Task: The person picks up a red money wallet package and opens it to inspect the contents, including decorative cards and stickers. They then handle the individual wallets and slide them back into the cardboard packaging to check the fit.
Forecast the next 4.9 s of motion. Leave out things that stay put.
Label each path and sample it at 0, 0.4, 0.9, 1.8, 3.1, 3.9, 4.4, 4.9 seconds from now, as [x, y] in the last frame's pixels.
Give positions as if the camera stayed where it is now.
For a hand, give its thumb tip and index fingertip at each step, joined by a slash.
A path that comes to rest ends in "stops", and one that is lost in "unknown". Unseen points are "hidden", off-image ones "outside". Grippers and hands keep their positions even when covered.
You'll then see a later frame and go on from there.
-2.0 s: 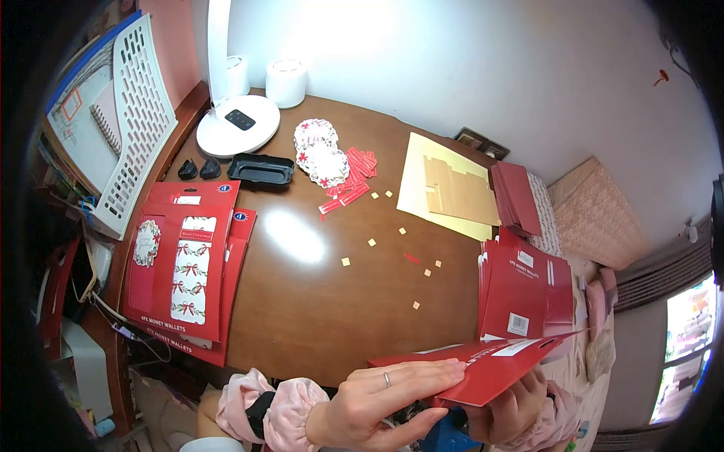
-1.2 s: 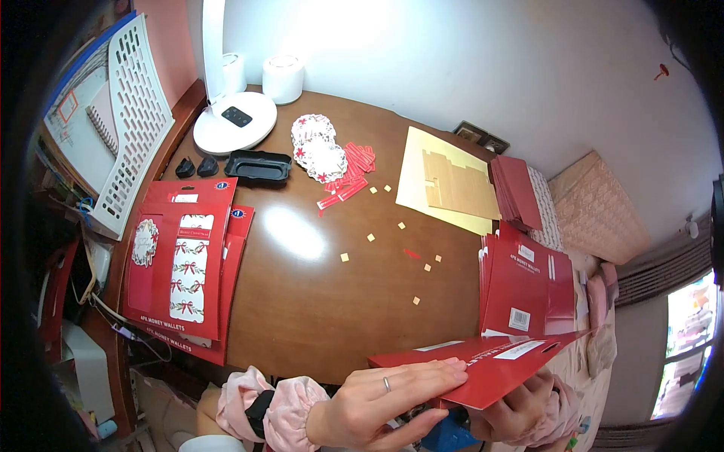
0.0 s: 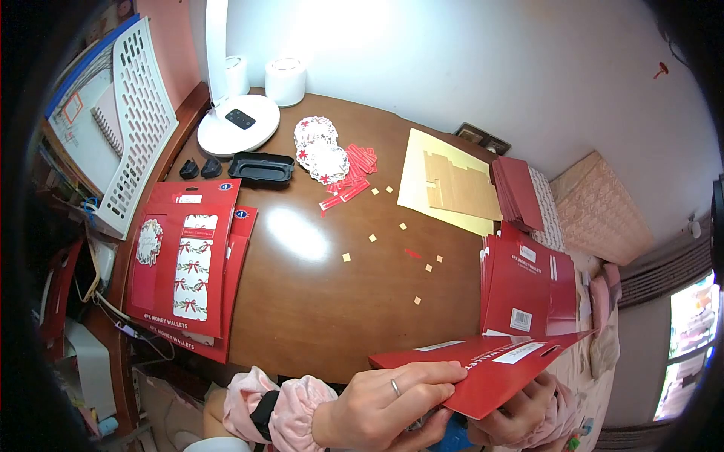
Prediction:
red money wallet package: [489, 364] [488, 364] [487, 358] [481, 354] [496, 353] [506, 352] stops
left hand: [435, 402]/[442, 390] [436, 403]/[445, 386] [436, 408]/[446, 380] [414, 404]/[428, 386] [436, 394]/[445, 374] [434, 388]/[460, 370] [441, 380]/[463, 365] [468, 381]/[465, 369]
right hand: [475, 408]/[457, 391] [479, 403]/[468, 395] [474, 402]/[465, 391] [474, 396]/[460, 386] [472, 402]/[464, 390] [479, 390]/[477, 376] [488, 389]/[481, 377] [493, 392]/[487, 378]

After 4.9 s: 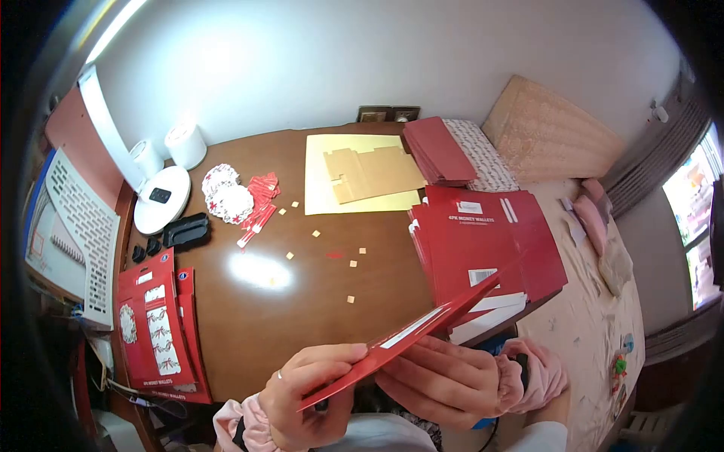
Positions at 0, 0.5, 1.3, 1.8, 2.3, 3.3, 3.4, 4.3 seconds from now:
red money wallet package: [402, 337] [405, 337] [423, 338] [430, 340] [409, 337] [413, 323] [415, 323] [415, 314]
left hand: [357, 379]/[341, 368] [360, 380]/[338, 372] [363, 377]/[330, 369] [368, 381]/[336, 366] [347, 373]/[275, 329] [433, 344]/[441, 325] [428, 348]/[438, 326] [432, 343]/[447, 320]
right hand: [408, 384]/[387, 372] [452, 344]/[441, 328] [495, 294]/[478, 253] [489, 298]/[465, 291] [492, 301]/[473, 293] [476, 340]/[477, 299] [476, 341]/[478, 300] [472, 351]/[475, 300]

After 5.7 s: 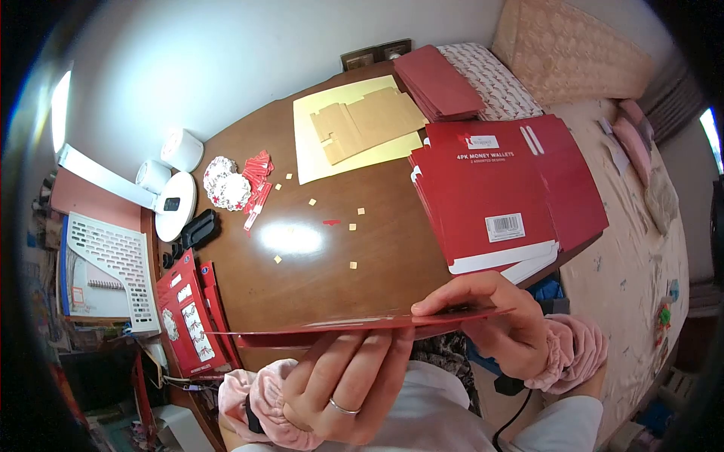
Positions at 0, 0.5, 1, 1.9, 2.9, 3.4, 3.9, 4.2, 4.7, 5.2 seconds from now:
red money wallet package: [362, 327] [359, 326] [358, 319] [357, 322] [358, 313] [353, 326] [347, 326] [346, 327] [350, 315] [348, 320]
left hand: [364, 359]/[395, 335] [362, 360]/[387, 331] [374, 340]/[376, 319] [392, 353]/[393, 327] [386, 352]/[395, 332] [371, 361]/[394, 345] [357, 367]/[375, 347] [350, 364]/[367, 344] [347, 368]/[352, 336] [278, 344]/[286, 328]
right hand: [462, 327]/[434, 297] [464, 320]/[425, 306] [465, 320]/[426, 304] [459, 328]/[425, 310] [454, 339]/[424, 313] [456, 345]/[424, 317] [452, 342]/[427, 312] [448, 357]/[428, 325] [421, 363]/[395, 353] [408, 351]/[386, 348]

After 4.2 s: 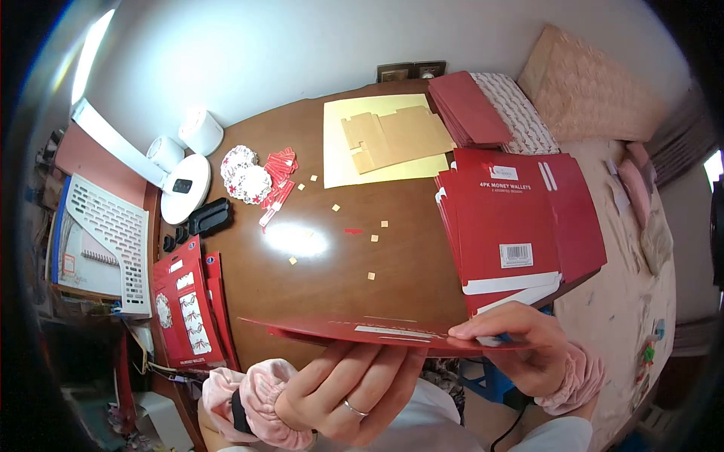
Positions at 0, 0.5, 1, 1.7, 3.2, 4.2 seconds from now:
red money wallet package: [385, 336] [389, 325] [391, 329] [381, 348] [337, 353] [339, 349]
left hand: [381, 373]/[406, 353] [383, 376]/[395, 345] [312, 350]/[324, 334] [298, 386]/[285, 379] [310, 388]/[297, 393] [299, 397]/[293, 389]
right hand: [477, 368]/[466, 337] [450, 373]/[431, 363] [438, 362]/[424, 358] [390, 383]/[352, 355] [353, 406]/[323, 380] [364, 397]/[339, 397]

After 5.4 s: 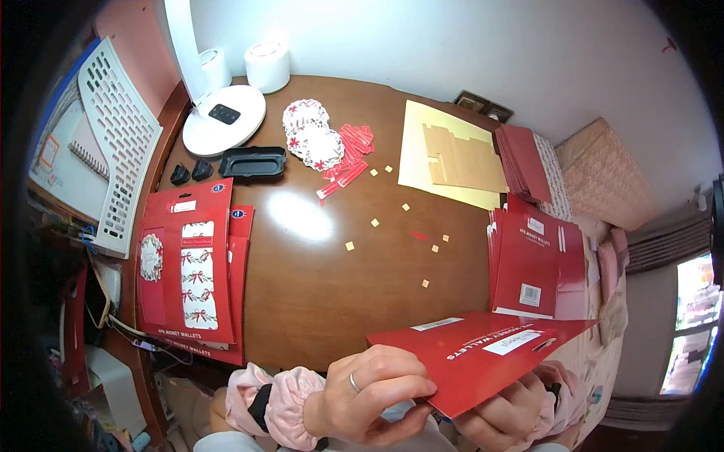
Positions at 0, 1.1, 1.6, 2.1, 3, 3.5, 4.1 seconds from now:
red money wallet package: [475, 351] [486, 344] [497, 340] [497, 336] [487, 328] [495, 318] [499, 322]
left hand: [420, 404]/[425, 383] [413, 385]/[433, 372] [412, 383]/[446, 359] [416, 377]/[448, 351] [417, 353]/[448, 345] [425, 362]/[458, 350] [429, 371]/[462, 358]
right hand: [449, 408]/[444, 393] [456, 400]/[450, 389] [485, 369]/[477, 362] [489, 373]/[478, 358] [488, 380]/[482, 367] [469, 390]/[451, 349] [476, 376]/[460, 365]

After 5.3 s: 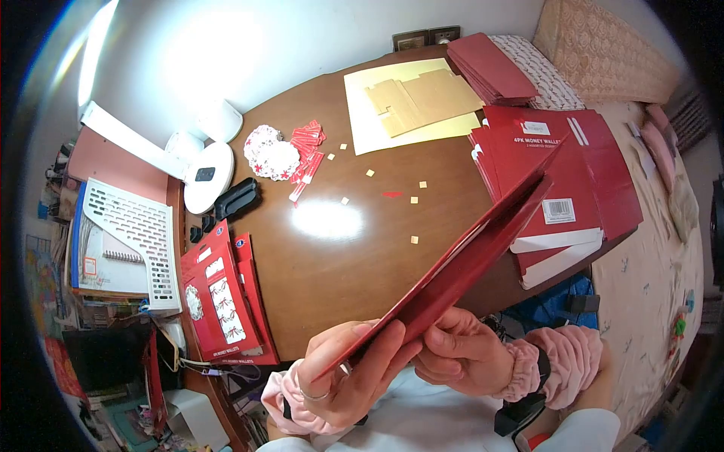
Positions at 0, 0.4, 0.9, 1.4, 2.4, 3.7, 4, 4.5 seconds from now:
red money wallet package: [458, 266] [461, 266] [461, 265] [438, 238] [440, 258] [431, 303] [431, 312] [430, 325]
left hand: [397, 336]/[391, 323] [399, 334]/[399, 328] [395, 332]/[400, 320] [375, 315]/[368, 289] [380, 334]/[363, 296] [349, 377]/[342, 368] [347, 370]/[308, 357] [363, 392]/[319, 384]
right hand: [435, 331]/[399, 329] [435, 332]/[408, 337] [444, 341]/[407, 328] [474, 382]/[441, 338] [543, 248]/[526, 215] [566, 317]/[559, 302] [562, 332]/[550, 320] [557, 342]/[545, 338]

